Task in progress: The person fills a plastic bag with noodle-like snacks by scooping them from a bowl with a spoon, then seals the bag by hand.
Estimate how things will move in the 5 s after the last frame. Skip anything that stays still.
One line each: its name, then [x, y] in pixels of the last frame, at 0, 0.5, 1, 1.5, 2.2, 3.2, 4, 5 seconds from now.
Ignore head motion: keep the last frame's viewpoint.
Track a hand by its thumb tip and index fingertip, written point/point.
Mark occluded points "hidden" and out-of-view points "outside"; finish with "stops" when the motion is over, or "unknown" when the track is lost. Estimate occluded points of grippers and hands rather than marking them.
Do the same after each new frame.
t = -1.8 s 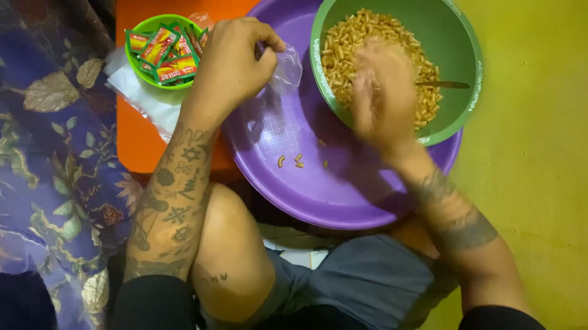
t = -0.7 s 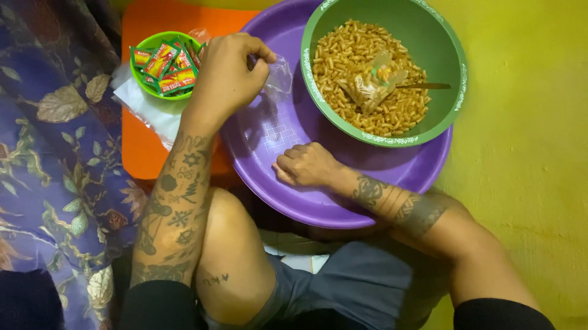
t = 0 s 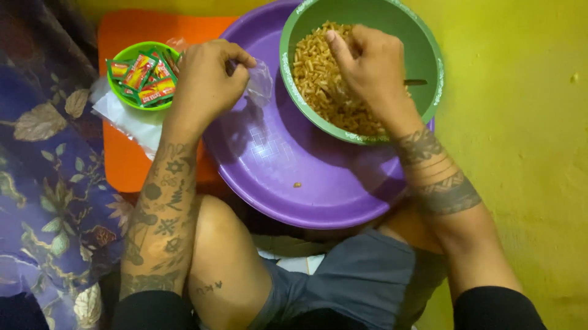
metal spoon: [411, 82] [411, 82] [412, 74] [413, 67] hidden hidden hidden [389, 77]
clear plastic bag: [258, 83] [257, 82] [268, 121] [266, 114] [265, 111] [257, 91] [232, 34] [232, 34]
greasy crumpled plastic snack bag: [345, 92] [345, 92] [345, 92] [345, 92] [349, 63] [345, 49] [348, 70] [342, 65]
left hand: [238, 70]/[250, 66] [236, 73]/[249, 63] [250, 104]/[267, 98] [250, 92]/[264, 86] [249, 91]/[264, 84] [266, 95]/[271, 81] [344, 72]/[336, 75] [320, 54]/[325, 43]
right hand: [332, 33]/[354, 62] [293, 203]/[285, 198] [348, 80]/[346, 41] [425, 54]/[426, 61] [363, 40]/[363, 52] [379, 36]/[373, 14] [364, 54]/[363, 9] [375, 68]/[360, 56]

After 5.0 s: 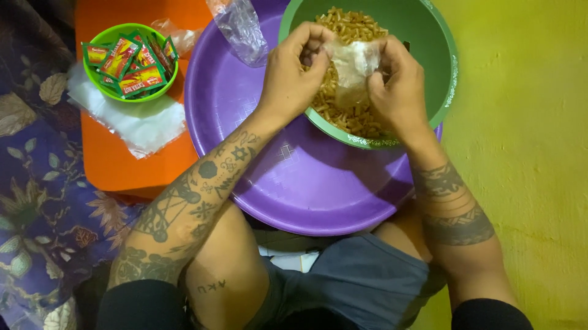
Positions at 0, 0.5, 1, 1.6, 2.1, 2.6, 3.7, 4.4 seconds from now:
clear plastic bag: [240, 30] [240, 30] [240, 30] [240, 30] [276, 32] [301, 14] [321, 79] [225, 141]
greasy crumpled plastic snack bag: [353, 66] [356, 62] [371, 55] [436, 38] [497, 21] hidden hidden hidden
green and red sauce sachet: [388, 65] [388, 65] [388, 65] [388, 65] [388, 65] [388, 65] [388, 65] [417, 24]
left hand: [326, 55]/[332, 43] [319, 50]/[319, 42] [350, 81]/[351, 80] [271, 33]/[270, 52] [264, 51]/[264, 52] [265, 44]/[273, 16] [251, 83]/[268, 86] [248, 120]/[262, 106]
right hand: [378, 71]/[365, 58] [381, 68]/[369, 42] [367, 68]/[371, 49] [430, 28]/[414, 22] [484, 7]/[487, 37] [432, 32]/[433, 23] [422, 29]/[424, 24] [457, 22]/[459, 16]

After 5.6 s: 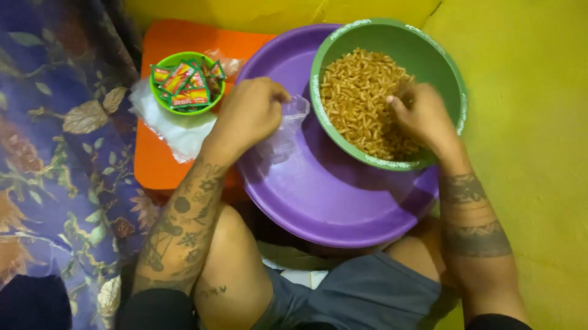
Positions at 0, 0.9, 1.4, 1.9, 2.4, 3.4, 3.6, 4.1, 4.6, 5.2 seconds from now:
metal spoon: [404, 99] [430, 93] [411, 113] [360, 142] [376, 129] [418, 105] [399, 119] [376, 131] [380, 135] [385, 139]
clear plastic bag: [285, 128] [316, 113] [331, 123] [341, 133] [320, 132] [316, 128] [322, 139] [329, 134] [339, 139] [341, 128]
left hand: [270, 106]/[285, 107] [295, 105]/[310, 96] [319, 131]/[329, 113] [340, 145]/[353, 123] [306, 123]/[323, 114] [303, 129]/[317, 113] [318, 139]/[332, 121] [320, 135]/[333, 122] [326, 135]/[342, 134] [345, 168]/[342, 109]
right hand: [388, 101]/[401, 101] [442, 83]/[428, 91] [425, 96]/[406, 107] [349, 139]/[347, 137] [382, 131]/[371, 130] [435, 92]/[419, 100] [413, 105]/[400, 115] [382, 122]/[366, 140] [337, 158]/[334, 157] [363, 139]/[361, 138]

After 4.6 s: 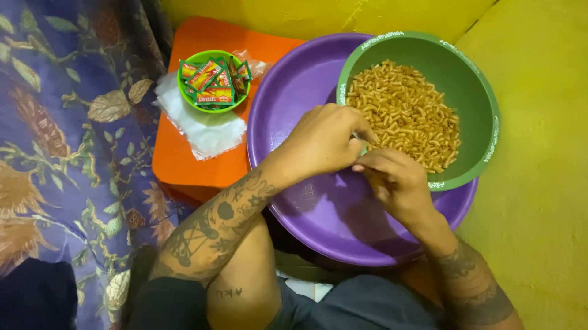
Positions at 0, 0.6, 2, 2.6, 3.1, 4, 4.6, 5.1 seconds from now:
metal spoon: [408, 147] [412, 153] [444, 123] [446, 126] [388, 155] [373, 156] [460, 113] [447, 122]
clear plastic bag: [364, 148] [369, 137] [315, 120] [351, 135] [367, 155] [346, 155] [330, 139] [341, 130]
left hand: [351, 142]/[367, 143] [371, 178]/[372, 117] [301, 105]/[308, 99] [348, 144]/[357, 127] [360, 158]/[371, 136] [333, 139]/[342, 145] [312, 121]/[329, 113] [318, 123]/[336, 111]
right hand: [359, 166]/[357, 165] [388, 149]/[386, 148] [452, 116]/[438, 124] [469, 111]/[447, 120] [378, 149]/[381, 165] [370, 152]/[364, 153] [472, 107]/[463, 108] [456, 114]/[444, 118]

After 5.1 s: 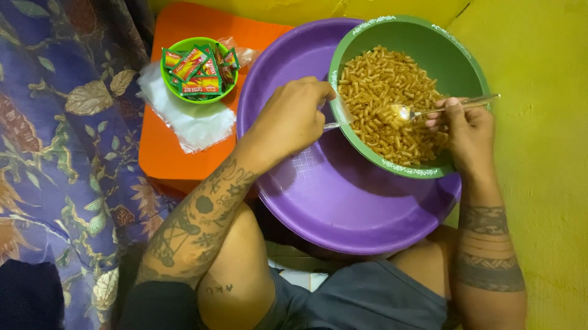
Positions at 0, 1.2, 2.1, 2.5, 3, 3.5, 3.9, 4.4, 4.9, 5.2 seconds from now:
metal spoon: [441, 109] [385, 137] [408, 125] [389, 140] [393, 143] [507, 114] [493, 111] [473, 128] [356, 150] [349, 154]
clear plastic bag: [333, 119] [356, 140] [332, 133] [352, 144] [351, 155] [451, 112] [441, 111] [423, 128] [335, 157] [324, 148]
left hand: [309, 112]/[327, 100] [339, 138]/[363, 123] [328, 140]/[348, 108] [338, 154]/[363, 124] [360, 145]/[374, 108] [332, 181]/[341, 173] [343, 196]/[353, 198] [266, 224]/[378, 173] [327, 157]/[346, 125] [312, 136]/[318, 139]
right hand: [450, 100]/[438, 105] [382, 129]/[377, 133] [424, 113]/[413, 118] [384, 132]/[385, 133] [377, 144]/[378, 133] [517, 104]/[505, 103] [496, 100]/[492, 97] [471, 121]/[469, 113] [347, 149]/[343, 146] [347, 158]/[343, 154]

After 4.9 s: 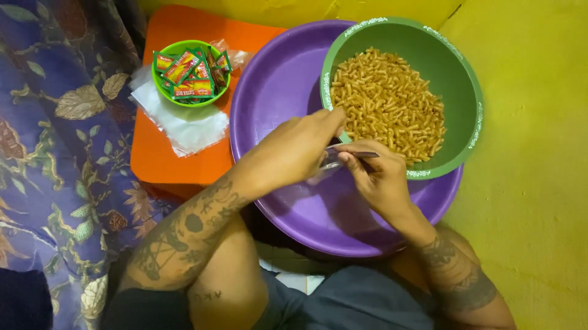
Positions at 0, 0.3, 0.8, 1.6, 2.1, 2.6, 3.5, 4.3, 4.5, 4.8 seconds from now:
metal spoon: [349, 154] [342, 158] [432, 106] [421, 116] [401, 129] [359, 163] [339, 168] [424, 109] [419, 111] [433, 108]
clear plastic bag: [329, 161] [317, 152] [311, 155] [313, 157] [319, 148] [339, 153] [326, 161] [321, 154] [320, 151] [323, 149]
left hand: [320, 161]/[339, 130] [306, 141]/[311, 144] [298, 133]/[309, 128] [308, 136]/[324, 124] [319, 141]/[332, 117] [331, 154]/[348, 135] [315, 143]/[319, 143] [303, 137]/[320, 134] [302, 131]/[321, 124] [306, 132]/[324, 122]
right hand: [340, 153]/[336, 151] [341, 162]/[337, 158] [444, 99]/[437, 98] [435, 106]/[425, 108] [412, 116]/[404, 123] [346, 159]/[341, 155] [340, 170]/[332, 164] [434, 102]/[424, 106] [426, 107]/[415, 110] [449, 99]/[435, 102]

